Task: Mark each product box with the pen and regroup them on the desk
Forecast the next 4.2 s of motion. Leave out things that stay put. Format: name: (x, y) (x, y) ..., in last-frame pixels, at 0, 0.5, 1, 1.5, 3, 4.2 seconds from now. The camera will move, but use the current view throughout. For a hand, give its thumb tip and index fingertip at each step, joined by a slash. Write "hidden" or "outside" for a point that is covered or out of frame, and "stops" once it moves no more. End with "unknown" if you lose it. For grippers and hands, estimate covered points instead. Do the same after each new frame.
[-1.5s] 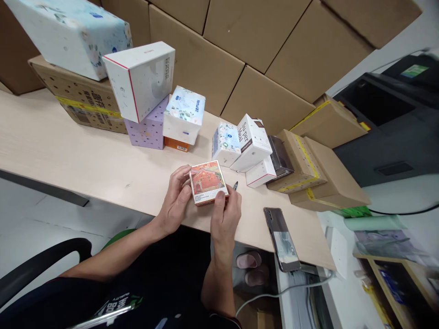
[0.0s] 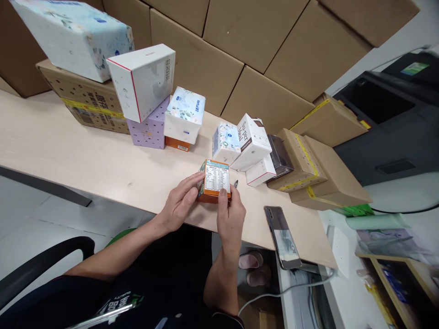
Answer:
black pen: (235, 185) (235, 185) (235, 185) (235, 185) (250, 182) (253, 193)
left hand: (195, 190)/(206, 175) (197, 196)/(203, 181) (203, 200)/(211, 178) (206, 202)/(203, 185) (218, 207)/(223, 197) (214, 204)/(220, 197)
right hand: (224, 190)/(223, 183) (219, 197)/(223, 192) (225, 195)/(226, 180) (232, 203)/(222, 208) (228, 172)/(226, 179) (246, 188)/(243, 179)

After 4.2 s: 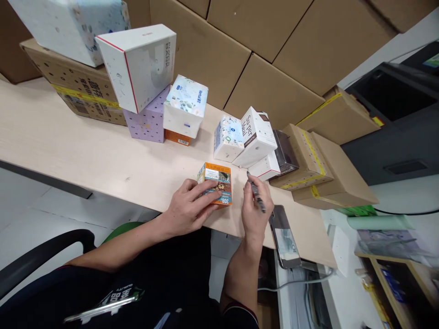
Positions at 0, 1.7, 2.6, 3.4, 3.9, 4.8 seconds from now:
orange and teal product box: (216, 184) (216, 182) (208, 166) (207, 168) (208, 166) (216, 182)
black pen: (256, 192) (226, 190) stops
smartphone in a clear case: (285, 237) hidden (221, 217) (221, 217) (222, 217) (270, 226)
left hand: (215, 202)/(221, 195) (210, 200)/(218, 194) (205, 204)/(212, 204) (206, 203)/(211, 204) (208, 206)/(214, 204) (210, 200)/(219, 194)

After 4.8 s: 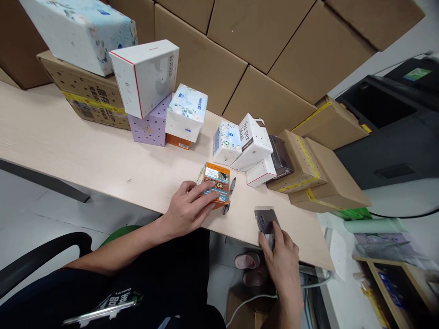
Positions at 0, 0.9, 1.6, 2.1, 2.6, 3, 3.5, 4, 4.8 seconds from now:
orange and teal product box: (215, 184) (215, 182) (236, 119) (241, 124) stops
smartphone in a clear case: (268, 228) (272, 238) stops
blue and white floral tissue pack: (187, 112) (187, 112) (187, 112) (188, 111) (211, 183) (214, 185) (215, 190) (210, 187) (216, 184)
left hand: (210, 201)/(219, 195) (195, 196)/(204, 185) (191, 188)/(200, 184) (186, 181)/(195, 180) (192, 185)/(194, 166) (201, 190)/(204, 176) (184, 179)/(186, 167) (185, 179)/(188, 168) (176, 197)/(182, 177)
right hand: (263, 233)/(273, 223) (208, 194)/(222, 175) (225, 116)/(239, 108) (177, 116)/(192, 111) (231, 196)/(224, 183) (220, 212)/(228, 192) (230, 202)/(243, 189) (237, 205)/(234, 199) (231, 206)/(239, 192)

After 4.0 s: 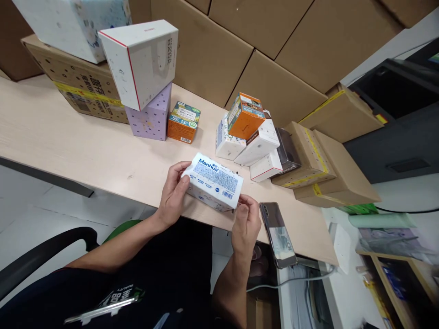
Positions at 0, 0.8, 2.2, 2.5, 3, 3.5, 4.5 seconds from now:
black pen: hidden hidden (293, 198) (266, 175) (257, 178) (254, 178) (254, 201)
blue and white floral tissue pack: (213, 183) (220, 180) (224, 181) (222, 181) (220, 181) (220, 181) (225, 180)
left hand: (187, 176)/(190, 164) (178, 194)/(184, 173) (214, 199)/(217, 181) (217, 197)/(220, 183) (218, 199)/(220, 184) (217, 199)/(221, 184) (215, 200)/(219, 182)
right hand: (241, 202)/(238, 195) (235, 203)/(243, 188) (289, 196)/(296, 203) (272, 171)/(261, 166) (246, 166)/(237, 173) (241, 167)/(233, 174) (250, 200)/(250, 187)

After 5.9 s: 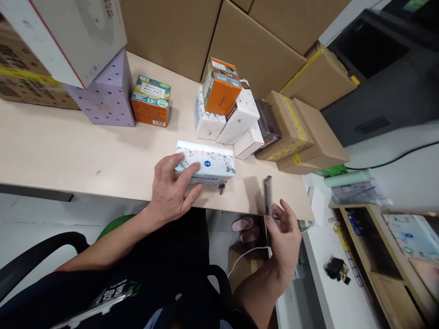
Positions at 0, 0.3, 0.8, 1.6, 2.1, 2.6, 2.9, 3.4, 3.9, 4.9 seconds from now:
smartphone in a clear case: (268, 206) (245, 212) (202, 206) (195, 198) (201, 196) (204, 195) (217, 195) (266, 187) (253, 186) (257, 197)
blue and white floral tissue pack: (205, 164) (203, 164) (187, 162) (181, 159) (182, 159) (182, 158) (190, 160) (203, 164) (202, 163) (189, 168)
left hand: (201, 185)/(200, 165) (199, 184)/(199, 165) (195, 190)/(197, 167) (190, 183)/(196, 164) (192, 185)/(195, 165) (193, 184)/(195, 166) (194, 184)/(197, 167) (197, 184)/(197, 167) (195, 184)/(197, 167) (176, 112)/(165, 92)
right hand: (265, 212)/(278, 200) (270, 206)/(239, 191) (236, 181)/(200, 181) (229, 178)/(188, 181) (229, 177)/(192, 169) (230, 176)/(190, 169) (241, 179)/(205, 168) (260, 193)/(274, 182) (248, 190)/(262, 179) (197, 189)/(211, 162)

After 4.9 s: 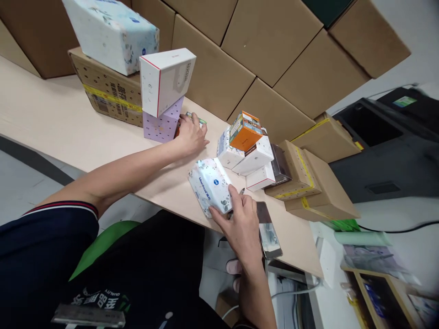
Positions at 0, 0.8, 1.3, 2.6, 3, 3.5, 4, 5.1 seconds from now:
blue and white floral tissue pack: (211, 186) (205, 141) (214, 140) stops
orange and teal product box: (194, 124) (165, 166) (194, 180) (209, 178) (213, 181) (217, 180) (215, 179) (208, 175)
left hand: (207, 140)/(203, 125) (173, 184)/(169, 167) (187, 196)/(194, 170) (197, 194)/(199, 158) (205, 167)/(205, 164) (199, 169)/(201, 160) (212, 186)/(199, 156) (207, 194)/(207, 172)
right hand: (213, 207)/(229, 186) (190, 154)/(205, 145) (224, 160)/(221, 160) (211, 196)/(224, 175) (210, 204)/(233, 177) (206, 200)/(236, 179) (205, 204)/(230, 181) (233, 195)/(239, 189)

